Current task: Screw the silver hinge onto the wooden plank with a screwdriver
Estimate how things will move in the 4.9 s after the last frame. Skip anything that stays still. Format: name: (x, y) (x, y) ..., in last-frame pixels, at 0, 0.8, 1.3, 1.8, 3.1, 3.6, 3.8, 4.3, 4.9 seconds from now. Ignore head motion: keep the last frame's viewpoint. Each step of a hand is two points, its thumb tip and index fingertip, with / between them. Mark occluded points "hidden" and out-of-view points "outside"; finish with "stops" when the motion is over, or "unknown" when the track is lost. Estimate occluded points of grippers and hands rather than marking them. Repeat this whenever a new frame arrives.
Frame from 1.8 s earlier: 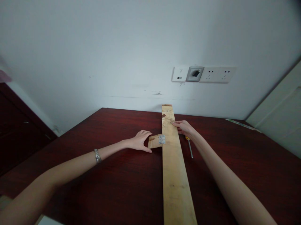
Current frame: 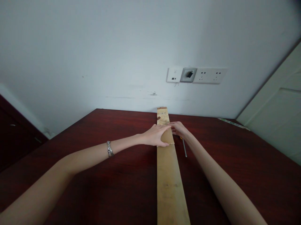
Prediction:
small hinged wooden piece: (167, 137) (168, 141) (166, 140) hidden (154, 135) (148, 138) (148, 140) (149, 142) (149, 143)
left hand: (169, 147)/(173, 128) (169, 149)/(174, 132) (162, 119)/(165, 116) unknown

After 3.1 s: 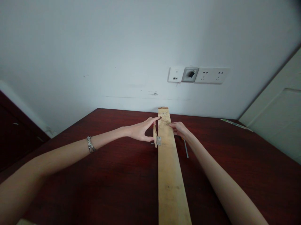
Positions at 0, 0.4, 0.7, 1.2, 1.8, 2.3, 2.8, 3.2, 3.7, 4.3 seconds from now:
small hinged wooden piece: (155, 135) (149, 138) (149, 140) (149, 142) stops
left hand: (154, 140)/(161, 118) (142, 143)/(151, 123) (141, 147)/(150, 127) (142, 151)/(150, 131) (142, 153)/(151, 131) (156, 116)/(155, 117) (163, 118)/(162, 118) (161, 118)/(161, 117) unknown
right hand: (168, 126)/(167, 125) (168, 126)/(167, 125) (168, 125)/(167, 125) (169, 125)/(167, 124) (168, 125)/(167, 125) (168, 125)/(167, 124) (168, 125)/(166, 124) (166, 124)/(166, 125) (179, 144)/(192, 131) (160, 184)/(179, 166)

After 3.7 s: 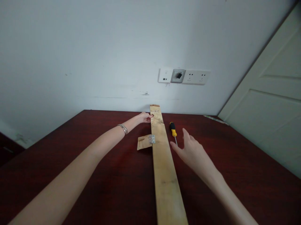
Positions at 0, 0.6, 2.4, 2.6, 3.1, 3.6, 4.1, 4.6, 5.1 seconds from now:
long wooden plank: (163, 159) (163, 160) (216, 155) (224, 158) stops
small hinged wooden piece: (144, 142) (145, 142) (188, 140) (197, 143) (196, 144) (198, 142) (197, 143) (200, 141) (200, 141)
right hand: (171, 141)/(182, 129) (155, 181)/(172, 161) (224, 185)/(240, 166) (234, 187)/(251, 173) (231, 184)/(245, 173) (231, 182)/(243, 172) (231, 182)/(244, 171) (233, 166)/(239, 156) (176, 132)/(180, 131)

